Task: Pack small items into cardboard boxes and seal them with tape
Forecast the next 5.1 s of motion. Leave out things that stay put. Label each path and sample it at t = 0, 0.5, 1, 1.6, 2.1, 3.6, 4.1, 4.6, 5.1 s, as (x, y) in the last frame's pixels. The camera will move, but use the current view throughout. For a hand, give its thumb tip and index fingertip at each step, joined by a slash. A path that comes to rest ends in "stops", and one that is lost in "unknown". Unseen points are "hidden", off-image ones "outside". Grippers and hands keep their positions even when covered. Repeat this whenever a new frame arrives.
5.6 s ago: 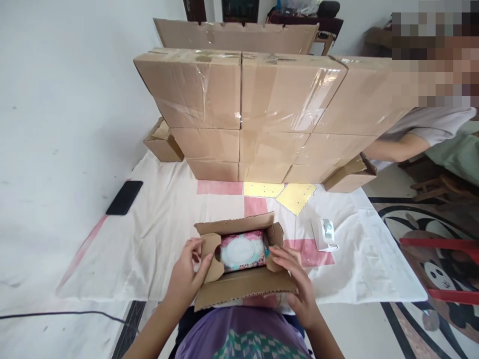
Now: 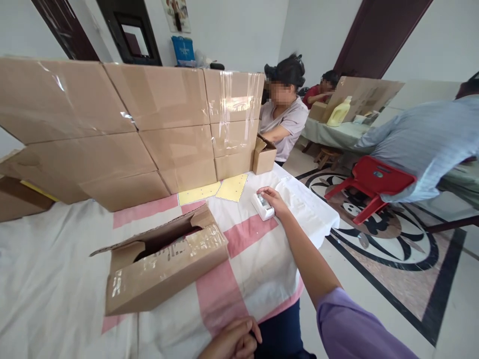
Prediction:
small cardboard box with torn label marks: (165, 261) (165, 261) (165, 261) (167, 255) (176, 251) (179, 251) (179, 253) (176, 249) (176, 250)
left hand: (252, 317)/(259, 337) (250, 277)/(251, 277) (170, 344)/(186, 328) (146, 280)/(144, 246) (152, 281)/(159, 251) (160, 268)/(160, 243) stops
right hand: (260, 192)/(260, 192) (261, 194)/(260, 195) (263, 195)/(260, 189) (209, 221)/(198, 207) (275, 200)/(273, 202) unknown

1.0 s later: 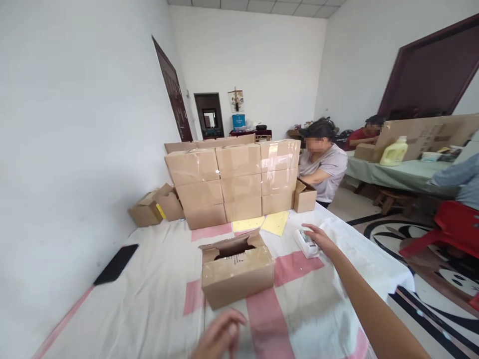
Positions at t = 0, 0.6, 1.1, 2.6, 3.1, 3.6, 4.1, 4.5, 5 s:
left hand: (237, 324)/(244, 329) (220, 277)/(222, 252) (222, 280)/(227, 260) (227, 273)/(227, 254) (227, 274)/(226, 255) stops
right hand: (306, 233)/(302, 227) (262, 242)/(255, 231) (317, 239)/(316, 242) unknown

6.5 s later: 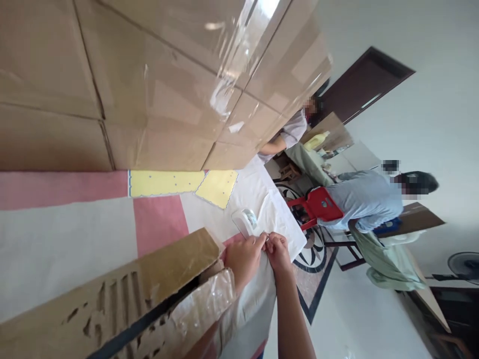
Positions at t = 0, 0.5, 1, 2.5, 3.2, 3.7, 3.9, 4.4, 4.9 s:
white tape dispenser: (248, 222) (250, 226) (250, 226) (273, 229) (265, 230) stops
right hand: (269, 235)/(272, 249) (276, 233)/(271, 245) (274, 236)/(269, 246) (278, 237)/(268, 247) (273, 237)/(264, 241) (264, 241)/(259, 243) (263, 241)/(258, 243) (266, 240)/(262, 243) (269, 239)/(262, 241)

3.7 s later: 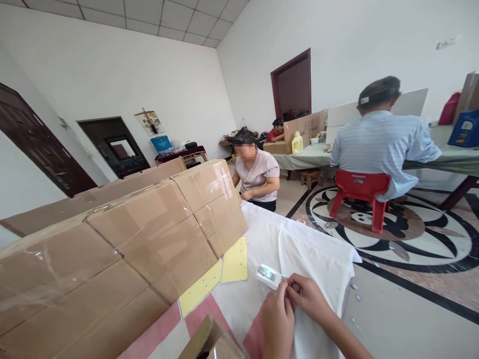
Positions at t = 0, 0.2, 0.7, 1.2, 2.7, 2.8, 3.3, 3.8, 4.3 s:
left hand: (282, 298)/(285, 281) (281, 299)/(285, 281) (279, 296)/(276, 276) (278, 298)/(274, 279) unknown
right hand: (288, 286)/(287, 292) (288, 286)/(287, 292) (288, 285)/(288, 289) (289, 281)/(287, 287) (280, 287)/(279, 275) stops

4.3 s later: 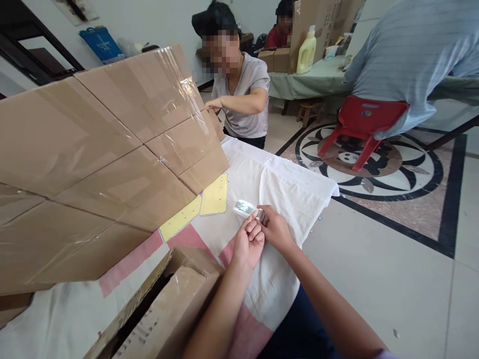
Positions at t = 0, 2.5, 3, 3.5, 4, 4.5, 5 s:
right hand: (256, 219)/(255, 208) (259, 221)/(260, 222) (254, 215)/(255, 216) (267, 234)/(267, 235) (264, 225)/(263, 228) (263, 224)/(267, 232) (264, 222)/(267, 230)

